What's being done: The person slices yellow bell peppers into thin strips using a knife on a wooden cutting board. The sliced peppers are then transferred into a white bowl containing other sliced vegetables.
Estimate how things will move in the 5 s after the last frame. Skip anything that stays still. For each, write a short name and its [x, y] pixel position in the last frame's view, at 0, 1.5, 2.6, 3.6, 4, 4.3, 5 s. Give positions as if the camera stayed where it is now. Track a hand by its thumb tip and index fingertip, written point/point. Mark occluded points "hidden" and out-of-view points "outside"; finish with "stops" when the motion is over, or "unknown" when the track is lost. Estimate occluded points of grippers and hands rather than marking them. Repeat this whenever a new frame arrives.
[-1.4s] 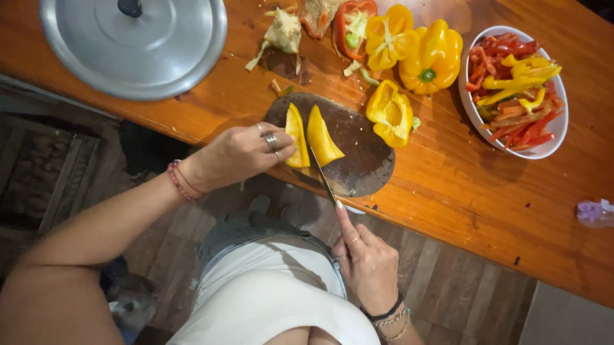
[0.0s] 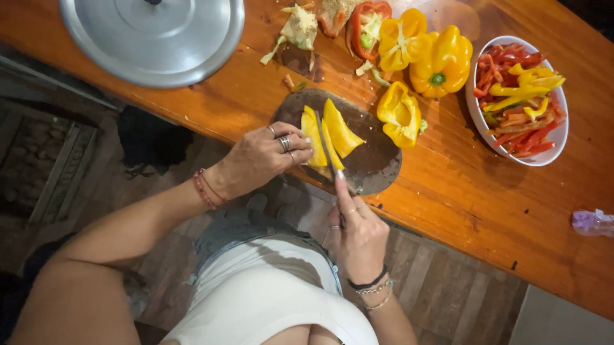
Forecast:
black-handled knife: [331, 165] [314, 137] [310, 146] [378, 197] [397, 203] [428, 210] [448, 217]
narrow yellow pepper piece: [313, 139] [314, 136] [315, 134] [339, 151] [337, 135] [428, 118] [557, 94]
left hand: [304, 156]/[312, 153] [306, 158]/[308, 152] [311, 157]/[305, 155] [336, 132]/[337, 132] [323, 132]/[331, 136] [409, 110]/[420, 106] [565, 77]/[583, 54]
right hand: [342, 206]/[339, 177] [324, 185]/[319, 150] [324, 188]/[314, 158] [377, 232]/[387, 209] [394, 238]/[406, 216] [421, 243]/[435, 223] [439, 247]/[454, 228]

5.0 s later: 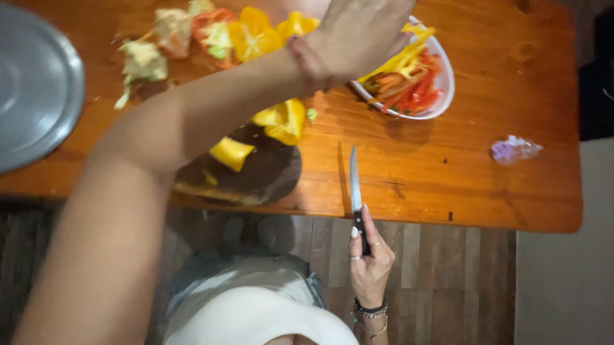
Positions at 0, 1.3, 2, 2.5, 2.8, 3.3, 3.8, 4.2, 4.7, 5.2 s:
black-handled knife: [357, 200] [213, 155] [232, 184] [215, 160] [253, 197] [206, 160] [232, 189] [208, 167] [228, 194] [250, 206]
triangular yellow pepper piece: [231, 153] [202, 151] [195, 160] [188, 159] [181, 163] [172, 161] [167, 166] [163, 168] [156, 169] [163, 170]
left hand: [402, 35]/[406, 9] [219, 184]/[214, 169] [218, 183]/[211, 172] [219, 182]/[212, 171] [217, 183]/[211, 171] [215, 182]/[208, 176] [206, 181]/[200, 180] [207, 182]/[199, 184] [208, 185]/[201, 184] [203, 175]/[192, 185]
right hand: [356, 232]/[366, 209] [243, 190]/[217, 166] [261, 212]/[236, 191] [243, 198]/[221, 172] [276, 234]/[259, 208] [234, 193]/[212, 168] [263, 220]/[239, 198] [239, 201]/[212, 177] [257, 224]/[232, 202] [279, 233]/[257, 212]

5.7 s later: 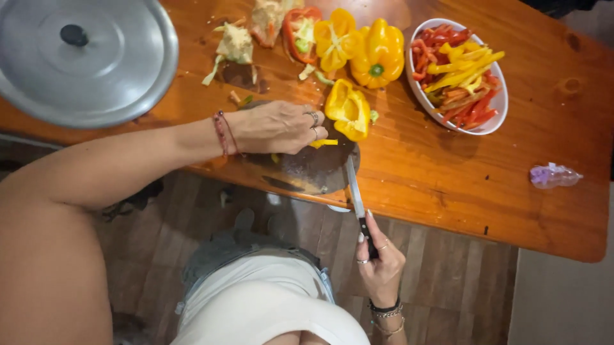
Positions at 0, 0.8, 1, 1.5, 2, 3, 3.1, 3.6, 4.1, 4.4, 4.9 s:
black-handled knife: [357, 203] [416, 224] [413, 221] [380, 190] [352, 172] [430, 210] [425, 206] [329, 160] [318, 150] [310, 144] [315, 179]
triangular yellow pepper piece: [321, 141] [533, 45] [512, 44] [512, 44] [512, 44] hidden hidden hidden hidden hidden hidden
hollow yellow pepper half: [347, 110] [347, 110] [347, 110] [348, 110] [306, 134] [308, 143] [308, 143] [309, 134] [314, 135] [314, 135] [321, 135]
left hand: [314, 135]/[312, 137] [487, 65]/[490, 36] [484, 74]/[493, 35] [350, 93]/[339, 66] [293, 116]/[295, 96] [457, 59]/[461, 63] [469, 57]/[474, 52] [289, 161]/[305, 142] [296, 153]/[297, 150] [296, 156]/[294, 152] [279, 155]/[288, 155]
right hand: [365, 239]/[370, 217] [410, 250]/[423, 234] [407, 248]/[422, 232] [381, 221]/[390, 202] [357, 205]/[364, 182] [417, 237]/[435, 221] [415, 234]/[432, 216] [343, 201]/[344, 176] [331, 191]/[321, 160] [320, 182]/[312, 154] [328, 213]/[320, 187]

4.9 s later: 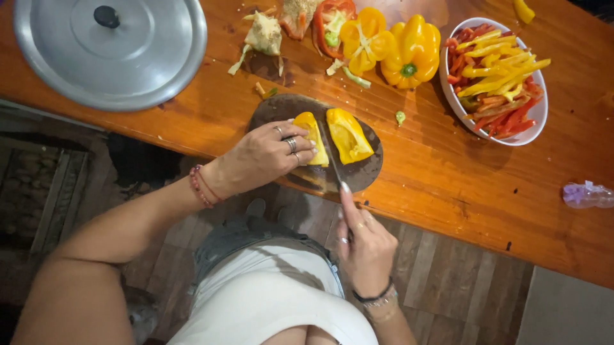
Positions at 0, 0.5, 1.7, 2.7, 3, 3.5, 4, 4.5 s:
black-handled knife: [340, 180] [322, 148] [313, 144] [306, 145] [308, 159] [306, 167] [292, 137] [319, 191]
yellow pepper quarter in strips: [311, 137] [307, 135] [297, 129] [294, 128] [294, 130] stops
left hand: [305, 153]/[314, 154] [307, 155]/[307, 153] [298, 149]/[301, 146] [296, 152]/[293, 147] [298, 149]/[289, 146] [288, 157]/[285, 151] stops
right hand: [349, 216]/[344, 190] [330, 186]/[321, 158] [322, 186]/[316, 155] [314, 184]/[308, 154] [318, 196]/[309, 166] [318, 201]/[309, 174] [306, 169]/[295, 143] [335, 222]/[327, 199]

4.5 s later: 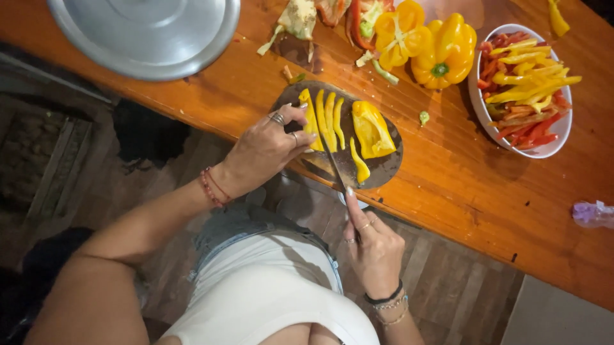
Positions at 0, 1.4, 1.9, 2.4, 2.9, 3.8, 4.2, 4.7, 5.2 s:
black-handled knife: [342, 184] [336, 182] [318, 146] [341, 188] [391, 203] [455, 234] [453, 230] [403, 197] [414, 210]
hollow yellow pepper half: [372, 129] [372, 129] [372, 129] [372, 129] [372, 129] [372, 129] [372, 129] [379, 135] [377, 116]
yellow pepper quarter in strips: [319, 119] [318, 119] [319, 120] [322, 123] [342, 141] [562, 83] [539, 66] stops
curved yellow pepper strip: [359, 163] [359, 163] [359, 163] [359, 163] [359, 163] [359, 163] [359, 163] [359, 163] [370, 173]
left hand: [313, 146]/[310, 139] [306, 143]/[308, 141] [315, 145]/[309, 145] [314, 146]/[303, 147] [338, 127]/[348, 130] [559, 90]/[588, 59] [599, 107]/[612, 53] [380, 118]/[385, 115] [382, 160]/[375, 165]
right hand: [354, 217]/[351, 193] [348, 219]/[343, 192] [332, 182]/[323, 156] [355, 221]/[349, 198] [392, 237]/[400, 216] [444, 261]/[461, 247] [443, 258]/[459, 243] [405, 230]/[414, 210] [411, 242]/[423, 223]

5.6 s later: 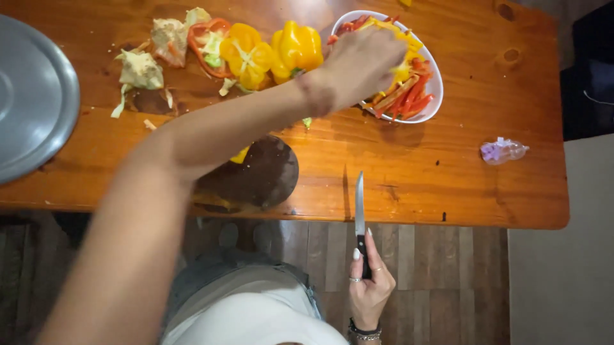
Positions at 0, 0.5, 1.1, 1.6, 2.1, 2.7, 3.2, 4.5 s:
black-handled knife: [361, 225] [335, 213] [250, 193] [229, 187] [233, 195] [234, 188] [237, 189] [228, 183]
hollow yellow pepper half: [240, 154] [240, 154] [203, 170] [194, 167] [200, 157] [199, 161] [212, 159] [187, 161]
left hand: [381, 69]/[385, 63] [293, 115]/[283, 93] [204, 169]/[209, 151] [194, 182]/[179, 162] [199, 169]/[185, 162] [194, 167]/[179, 167] [208, 143]/[204, 145] [208, 182]/[202, 168]
right hand: [358, 255]/[369, 236] [337, 243]/[344, 223] [263, 223]/[258, 199] [247, 218]/[237, 192] [250, 224]/[240, 198] [253, 219]/[240, 193] [254, 220]/[242, 194] [248, 212]/[234, 189]

